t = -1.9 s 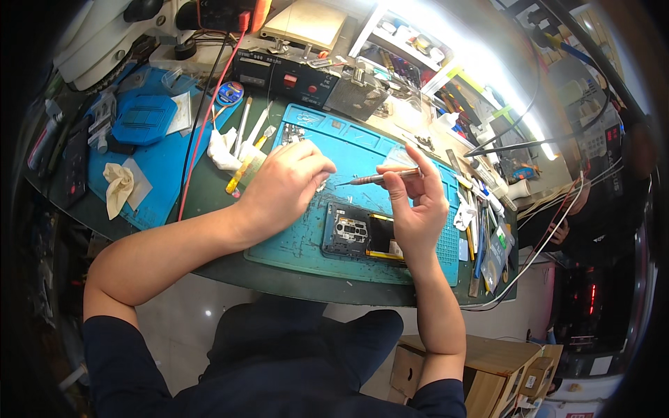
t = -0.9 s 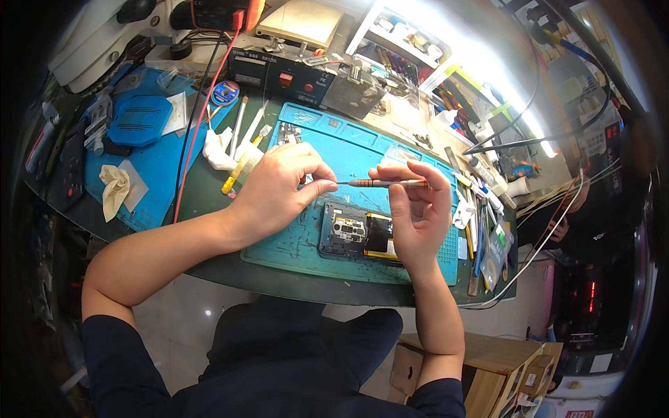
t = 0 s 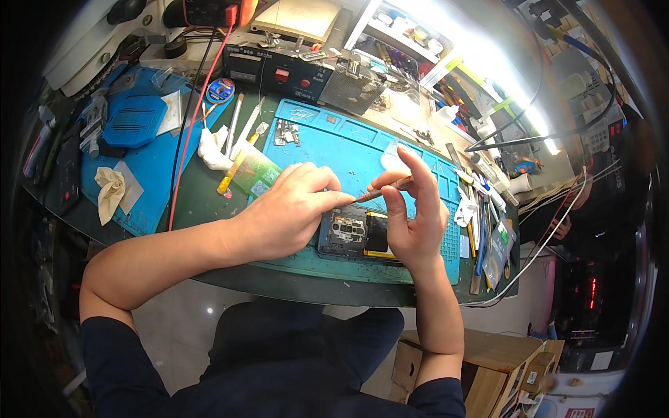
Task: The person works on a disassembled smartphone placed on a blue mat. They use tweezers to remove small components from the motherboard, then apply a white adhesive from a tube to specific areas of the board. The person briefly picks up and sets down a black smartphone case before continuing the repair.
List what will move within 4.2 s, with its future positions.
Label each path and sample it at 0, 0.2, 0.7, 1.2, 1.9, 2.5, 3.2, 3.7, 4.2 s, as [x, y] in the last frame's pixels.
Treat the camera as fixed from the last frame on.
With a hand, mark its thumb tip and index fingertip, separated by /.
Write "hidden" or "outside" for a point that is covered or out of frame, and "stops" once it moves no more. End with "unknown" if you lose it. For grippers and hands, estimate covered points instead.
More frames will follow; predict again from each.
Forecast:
precision screwdriver: [383, 191] [382, 192] [379, 188] [385, 191] [387, 202] [381, 225] stops
left hand: [319, 208]/[350, 200] [321, 209]/[349, 201] [325, 200]/[342, 190] [333, 205]/[330, 194] [333, 221]/[347, 215] [326, 235]/[352, 233] [315, 179]/[318, 172] [316, 189]/[313, 183] [322, 175]/[329, 161]
right hand: [381, 185]/[398, 146] [380, 187]/[393, 149] [382, 183]/[398, 146] [387, 187]/[413, 151] [387, 196]/[407, 158] [378, 219]/[384, 186] [371, 223]/[377, 179] [365, 227]/[370, 182] [370, 225]/[370, 184]

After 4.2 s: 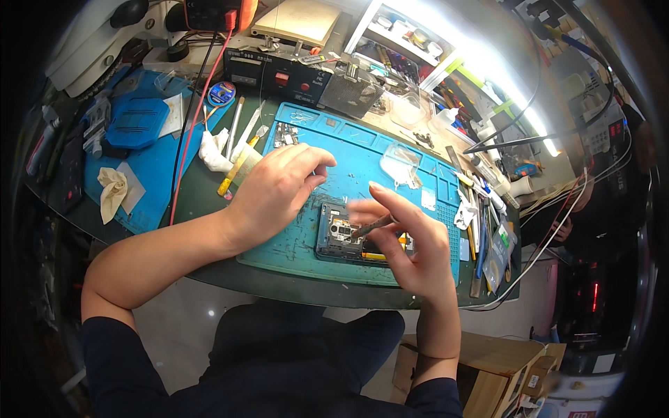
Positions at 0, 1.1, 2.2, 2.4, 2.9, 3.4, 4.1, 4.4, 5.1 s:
precision screwdriver: [375, 225] [376, 210] [375, 210] [369, 213] [370, 211] [368, 202] [370, 200] [388, 189] [390, 173]
left hand: [322, 178]/[329, 163] [331, 215]/[345, 188] [322, 224]/[347, 204] [321, 223]/[346, 204] [311, 180]/[329, 163] [309, 179]/[327, 162] [313, 192]/[330, 178] [314, 193]/[333, 178] [323, 200]/[333, 180]
right hand: [369, 227]/[368, 186] [374, 212]/[392, 176] [369, 209]/[377, 173] [366, 213]/[369, 180] [365, 213]/[371, 170] [362, 209]/[363, 159] [357, 209]/[363, 157] [385, 189]/[404, 140] [395, 171]/[416, 137]

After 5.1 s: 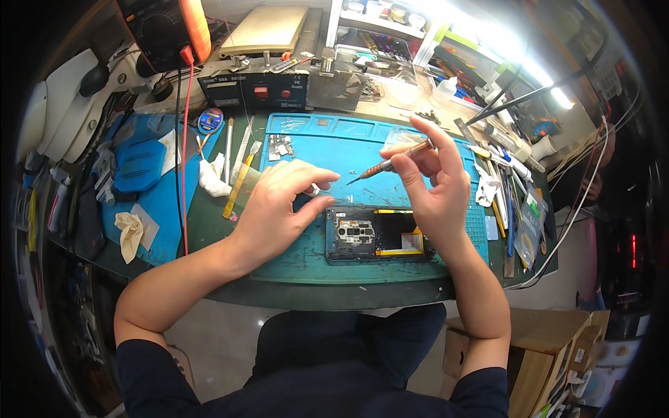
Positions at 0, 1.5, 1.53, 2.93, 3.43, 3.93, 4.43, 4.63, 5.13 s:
precision screwdriver: [389, 163] [390, 201] [393, 202] [407, 196] [399, 191] [398, 190] [400, 188] [394, 189] [408, 179]
left hand: [328, 203]/[334, 181] [318, 218]/[351, 209] [319, 218]/[353, 207] [311, 201]/[331, 178] [312, 201]/[332, 177] [317, 203]/[336, 185] stops
right hand: [394, 160]/[409, 118] [389, 197]/[396, 149] [394, 196]/[402, 149] [405, 192]/[415, 152] [388, 195]/[398, 146] [389, 194]/[394, 142] [389, 199]/[393, 145] [387, 190]/[390, 140] [406, 175]/[417, 128]

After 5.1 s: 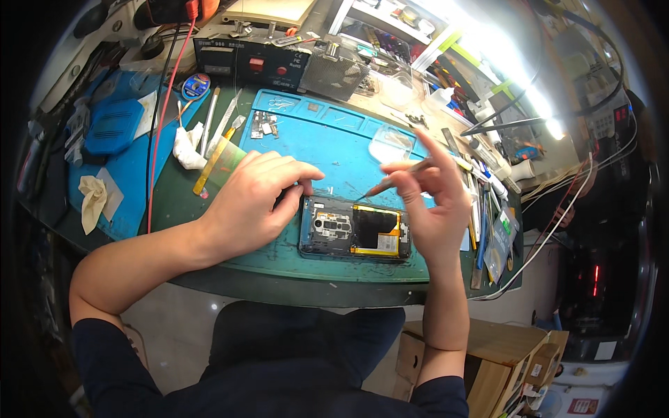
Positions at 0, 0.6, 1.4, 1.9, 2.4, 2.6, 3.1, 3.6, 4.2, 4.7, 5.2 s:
precision screwdriver: [395, 179] [384, 158] [390, 158] [395, 159] [401, 157] [405, 160] [400, 158] [402, 159] [389, 163] [397, 164] [390, 168]
black smartphone: [55, 179] [55, 179] [55, 179] [65, 151] [59, 163] [59, 176] stops
left hand: [294, 191]/[318, 179] [296, 189]/[316, 175] [96, 184]/[82, 160] [74, 150]/[45, 136] [65, 150]/[41, 143] [46, 185]/[38, 173] [70, 219]/[54, 201] [271, 190]/[285, 163] [338, 180]/[342, 165] [330, 161]/[335, 153] [334, 185]/[337, 174]
right hand: [393, 174]/[413, 128] [387, 157]/[405, 131] [401, 154]/[414, 131] [402, 156]/[416, 134] [402, 156]/[417, 133] [411, 157]/[427, 135] [405, 156]/[420, 133] [415, 157]/[428, 132] [392, 161]/[413, 134] [399, 157]/[416, 132] [393, 164]/[413, 134]

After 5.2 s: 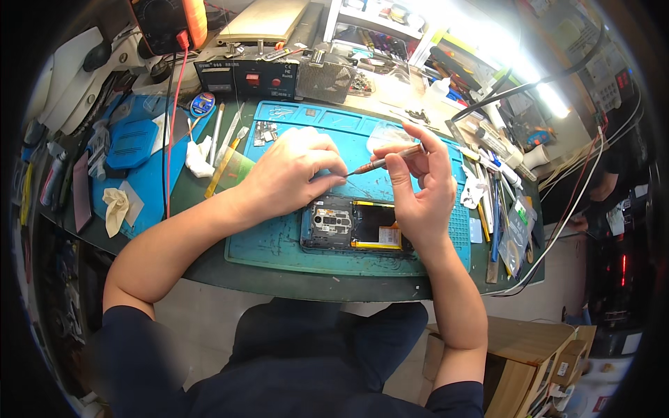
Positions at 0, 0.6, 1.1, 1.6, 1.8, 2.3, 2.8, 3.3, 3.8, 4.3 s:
precision screwdriver: [385, 162] [384, 165] [393, 161] [392, 163] [393, 163] [353, 193] [343, 195] [340, 197] [336, 189] [335, 183]
left hand: [336, 184]/[338, 174] [339, 179]/[335, 172] [340, 173]/[336, 167] [338, 175]/[335, 170] [341, 179]/[336, 173] [313, 208]/[319, 203] [309, 212]/[315, 209] [308, 211]/[309, 207] [310, 193]/[313, 181] [312, 201]/[308, 190]
right hand: [387, 157]/[403, 126] [384, 166]/[403, 134] [404, 160]/[423, 129] [398, 164]/[419, 130] [402, 162]/[426, 123] [349, 194]/[363, 142] [342, 198]/[341, 150] [343, 202]/[327, 162] [342, 194]/[318, 154] [334, 188]/[319, 139]

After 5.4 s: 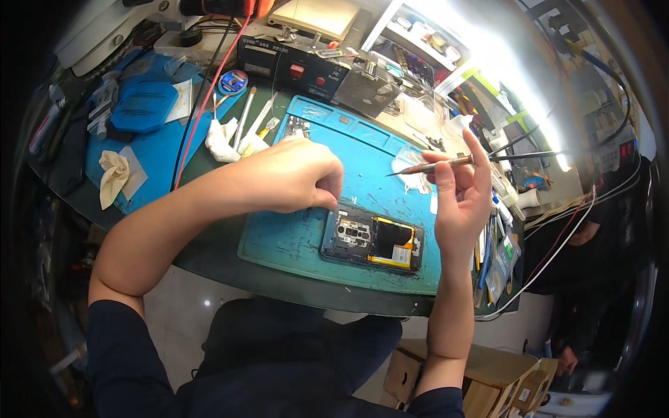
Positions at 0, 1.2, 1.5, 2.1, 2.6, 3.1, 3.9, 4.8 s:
precision screwdriver: [431, 166] [403, 173] [411, 173] [414, 216] [386, 241] [383, 246] [377, 248] hidden
left hand: [331, 204]/[327, 196] [353, 190]/[347, 183] [357, 189]/[356, 180] [364, 211]/[368, 199] [343, 248]/[341, 242] [340, 194]/[346, 185] [355, 175]/[351, 169] [340, 173]/[341, 166]
right hand: [438, 163]/[459, 131] [406, 172]/[433, 136] [420, 172]/[441, 139] [411, 212]/[438, 162] [376, 243]/[377, 209] [367, 260]/[370, 218] [361, 254]/[357, 213] [346, 249]/[343, 207]

